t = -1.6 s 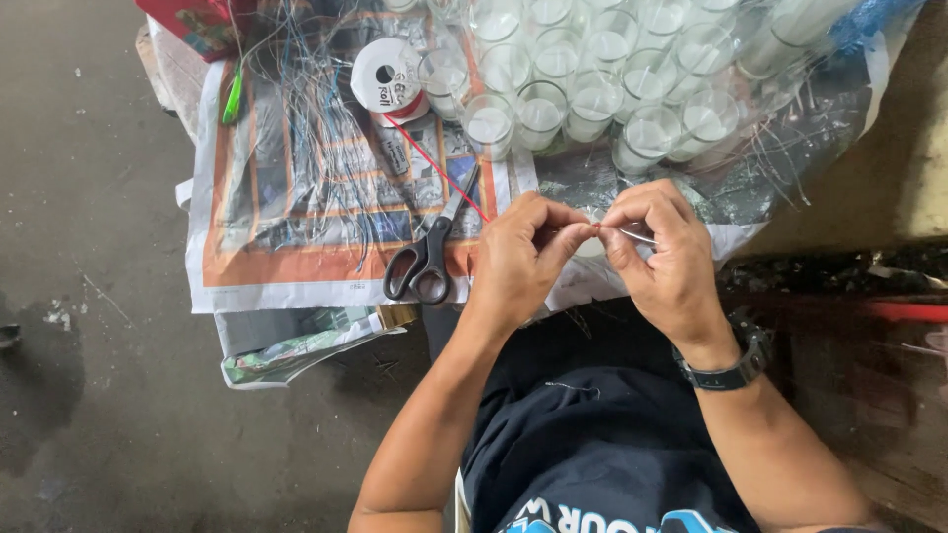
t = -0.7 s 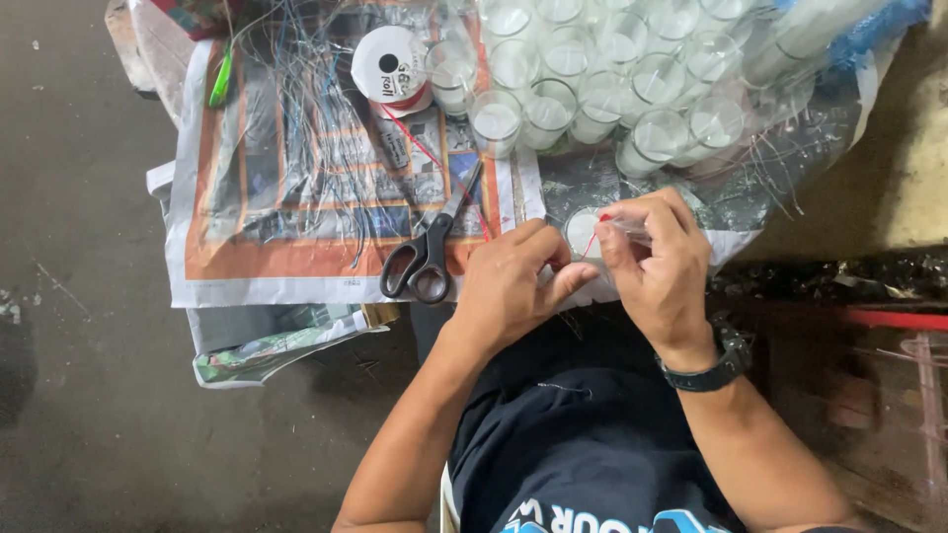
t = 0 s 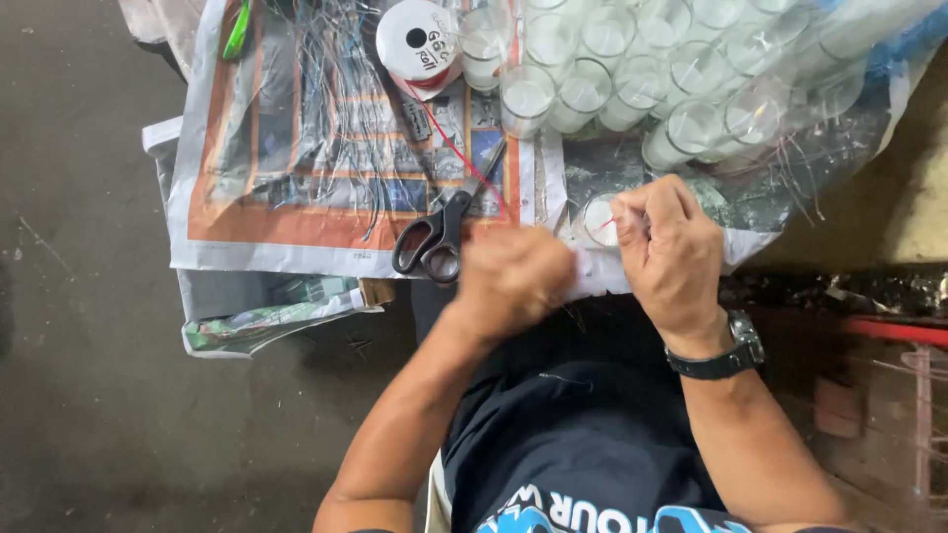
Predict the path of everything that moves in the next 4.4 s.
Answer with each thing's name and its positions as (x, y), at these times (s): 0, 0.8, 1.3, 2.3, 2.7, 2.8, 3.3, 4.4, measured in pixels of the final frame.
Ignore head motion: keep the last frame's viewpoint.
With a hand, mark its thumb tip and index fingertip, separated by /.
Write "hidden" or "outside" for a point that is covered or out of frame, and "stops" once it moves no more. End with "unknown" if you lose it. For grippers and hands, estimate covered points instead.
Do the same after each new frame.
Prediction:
black-handled scissors: (450, 219) (454, 213) (464, 253) (604, 287) (598, 296) (546, 262) (527, 159) (455, 172)
glass candle in clear wrap: (604, 222) (611, 206) (611, 206) (611, 206) (611, 206) (611, 206) (612, 210) outside
thin red ribbon: (511, 219) (530, 255) (530, 255) (558, 222) (552, 221) (531, 203) stops
left hand: (587, 263)/(558, 277) (433, 257)/(424, 218) (469, 300)/(482, 261) (620, 350)/(609, 302) (598, 357)/(592, 286) (525, 313)/(540, 234) (527, 195)/(546, 156) (498, 200)/(450, 152)
right hand: (617, 200)/(624, 205) (633, 236)/(684, 155) (633, 245)/(646, 202) (641, 235)/(640, 235) (663, 220)/(655, 206) (666, 199)/(661, 167) (648, 174)/(642, 172) outside

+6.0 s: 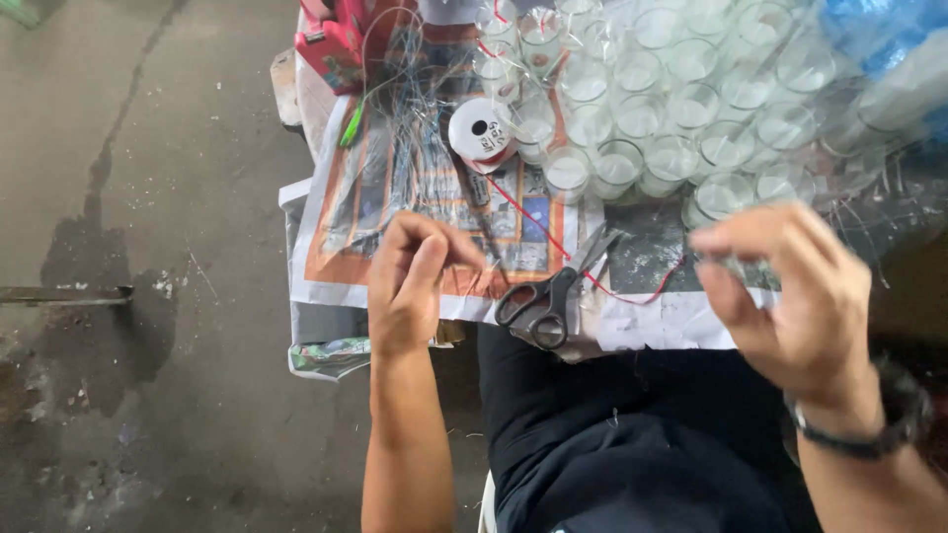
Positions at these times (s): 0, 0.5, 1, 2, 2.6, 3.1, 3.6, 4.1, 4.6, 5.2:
glass candle in clear wrap: (535, 129) (531, 136) (560, 170) (632, 255) (632, 255) (630, 255) (634, 247) (621, 253) (626, 260) (626, 273)
thin silver string: hidden hidden (445, 183) (598, 371) (651, 374) (601, 321) (556, 274) (551, 287) stops
left hand: (442, 236)/(447, 247) (504, 243)/(501, 239) (446, 203)/(444, 211) (560, 361)/(559, 351) (627, 371)/(638, 382) (607, 289)/(612, 260) (605, 273)/(605, 215) (621, 253)/(624, 230) (625, 251)/(612, 258) (612, 258)/(623, 255)
right hand: (699, 254)/(698, 242) (527, 74)/(535, 91) unknown

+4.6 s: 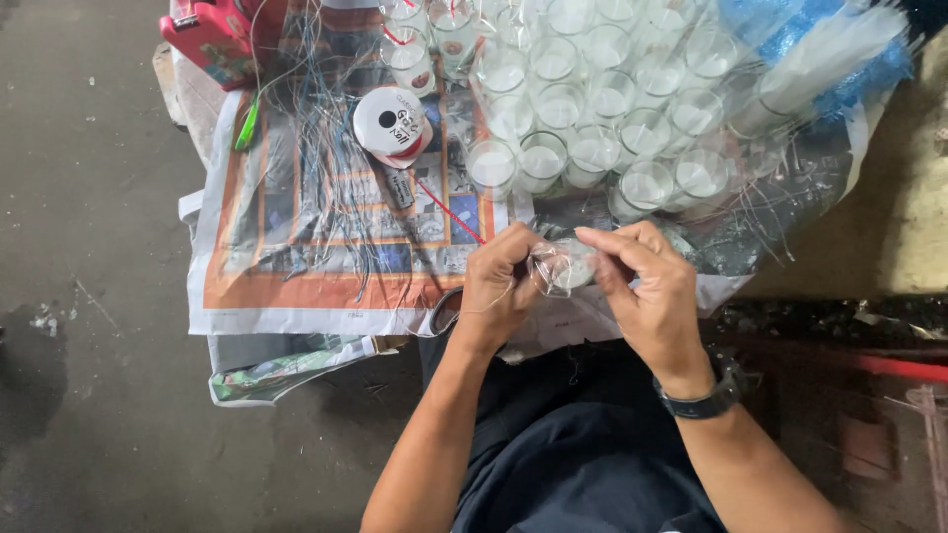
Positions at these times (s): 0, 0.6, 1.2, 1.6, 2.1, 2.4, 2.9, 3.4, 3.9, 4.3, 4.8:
glass candle in clear wrap: (567, 265) (568, 279) (566, 273) (573, 269) (608, 271) (620, 376) (602, 390) (614, 322) (597, 391) (570, 303) (625, 258)
thin silver string: (493, 302) (494, 302) (493, 289) (507, 287) (526, 284) (505, 249) (583, 340) (634, 350) (618, 341) (619, 335) (643, 311)
left hand: (565, 254)/(553, 261) (552, 262)/(563, 258) (553, 263)/(555, 261) (568, 260)/(566, 257) (574, 254)/(575, 256) (534, 246)/(548, 244) (599, 341)/(578, 333) (600, 362)/(603, 372) (580, 311)/(581, 311) (609, 358)/(613, 353) (625, 351)/(629, 321)
right hand: (595, 252)/(580, 228) (586, 257)/(572, 241) (581, 259)/(570, 242) (578, 262)/(576, 238) (613, 254)/(595, 255) (645, 380)/(630, 377) (609, 386)/(594, 372) (675, 318)/(679, 316) (663, 363)/(649, 363) (633, 332)/(635, 323) (696, 273)/(692, 274)

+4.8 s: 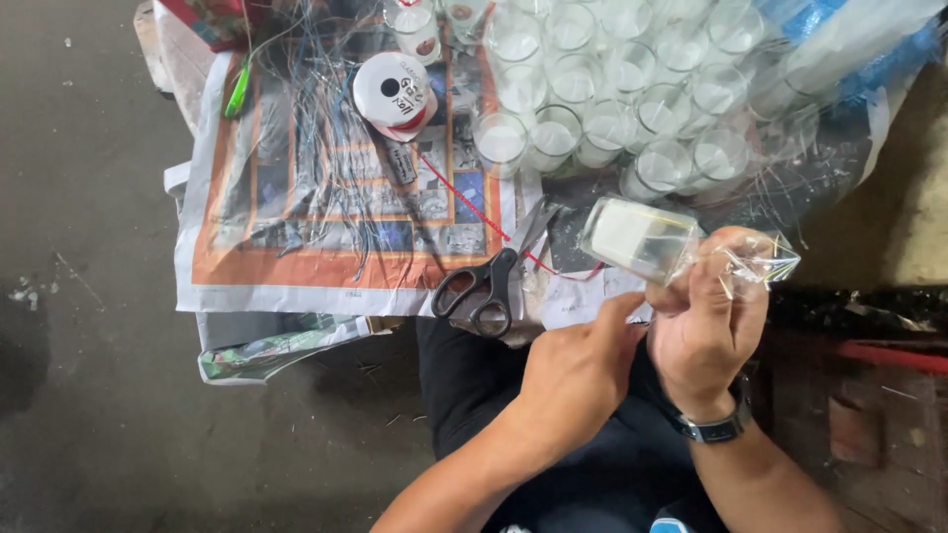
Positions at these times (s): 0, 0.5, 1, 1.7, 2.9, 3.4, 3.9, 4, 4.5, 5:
glass candle in clear wrap: (640, 240) (619, 241) (613, 263) (598, 263) (606, 270) (602, 280) (606, 276) (607, 275) stops
thin silver string: (652, 296) (615, 276) (609, 245) (611, 299) (601, 266) (606, 268) (625, 271) (643, 286) (610, 253) (618, 268)
left hand: (630, 337)/(634, 306) (572, 297)/(593, 320) (545, 234)/(572, 282) (591, 324)/(596, 345) (454, 223)/(426, 206) (605, 267)/(603, 264) (621, 274)/(613, 272) (620, 263)/(608, 262) (615, 256)/(613, 259) (608, 261)/(606, 274)
right hand: (713, 257)/(707, 258) (662, 240)/(650, 249) (627, 239)/(633, 253) (641, 311)/(635, 333) (602, 263)/(598, 264) (598, 267)/(596, 265) (602, 258)/(615, 273) (608, 257)/(612, 268) (629, 260)/(622, 262) (605, 298)/(619, 266)

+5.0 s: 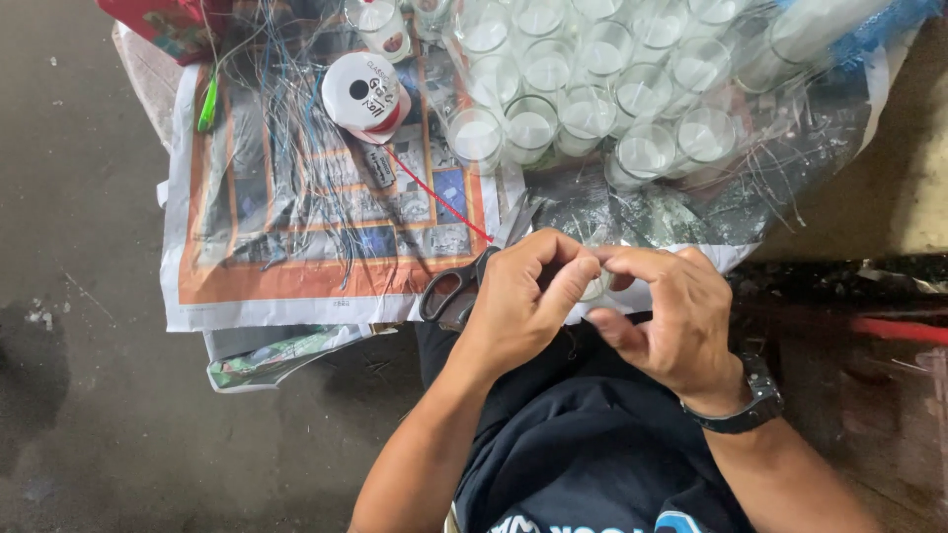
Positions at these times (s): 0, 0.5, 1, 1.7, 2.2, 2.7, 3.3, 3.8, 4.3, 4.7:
thin silver string: (601, 266) (586, 274) (604, 281) (607, 257) (599, 272) (599, 254) (593, 250) (620, 245) (605, 252) (609, 260)
left hand: (590, 260)/(591, 273) (563, 231)/(550, 237) (577, 222)/(553, 242) (568, 243)/(560, 239) (591, 233)/(584, 244) (589, 224)/(583, 236) (591, 265)/(597, 261) (613, 237)/(608, 234) (597, 241)/(597, 262) (601, 245)/(599, 267)
right hand: (590, 299)/(604, 264) (659, 304)/(633, 323) (669, 338)/(661, 368) (694, 289)/(670, 275) (614, 300)/(597, 296) (593, 287)/(588, 287) (588, 250)/(593, 251) (628, 241)/(618, 250) (611, 259)/(607, 255) (590, 283)/(612, 257)

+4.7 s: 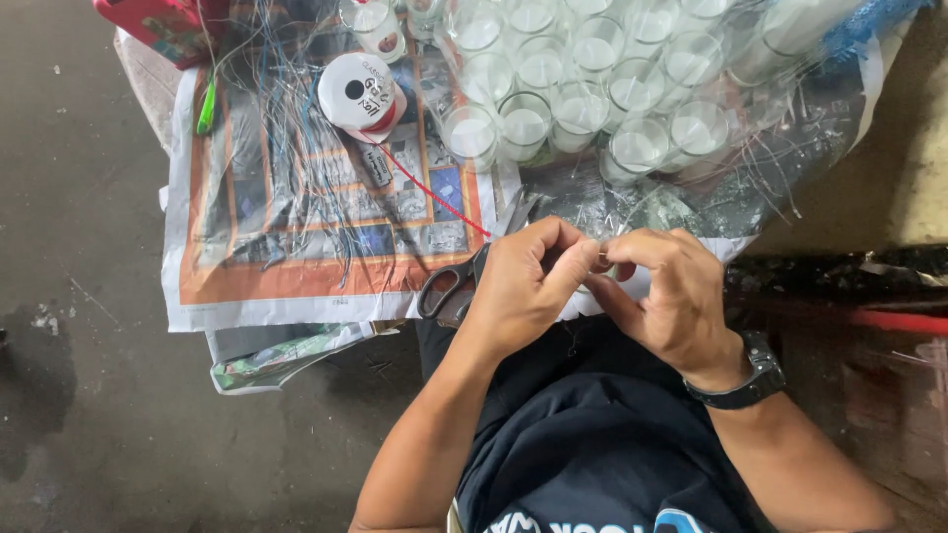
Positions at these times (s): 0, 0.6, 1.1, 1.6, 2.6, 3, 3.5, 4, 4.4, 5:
black-handled scissors: (459, 280) (459, 280) (459, 280) (459, 280) (470, 285) (501, 368) (480, 361) (554, 375) (571, 367) (572, 348)
thin silver string: (603, 255) (607, 270) (598, 273) (587, 262) (580, 278) (541, 241) (592, 313) (585, 301) (602, 290) (648, 319)
left hand: (595, 240)/(594, 263) (567, 229)/(547, 230) (560, 204)/(532, 210) (466, 266)/(449, 266) (448, 336)/(453, 283) (492, 433)/(519, 379) (484, 446)/(496, 369) (558, 453)/(555, 393) (574, 446)/(575, 383) (578, 425)/(578, 372)
right hand: (585, 278)/(606, 252) (641, 290)/(650, 303) (633, 318)/(644, 338) (679, 293)/(684, 302) (597, 273)/(582, 275) (581, 255)/(550, 228) (607, 291)/(605, 282) (593, 301)/(608, 300) (608, 301)/(618, 301) (628, 291)/(638, 301)

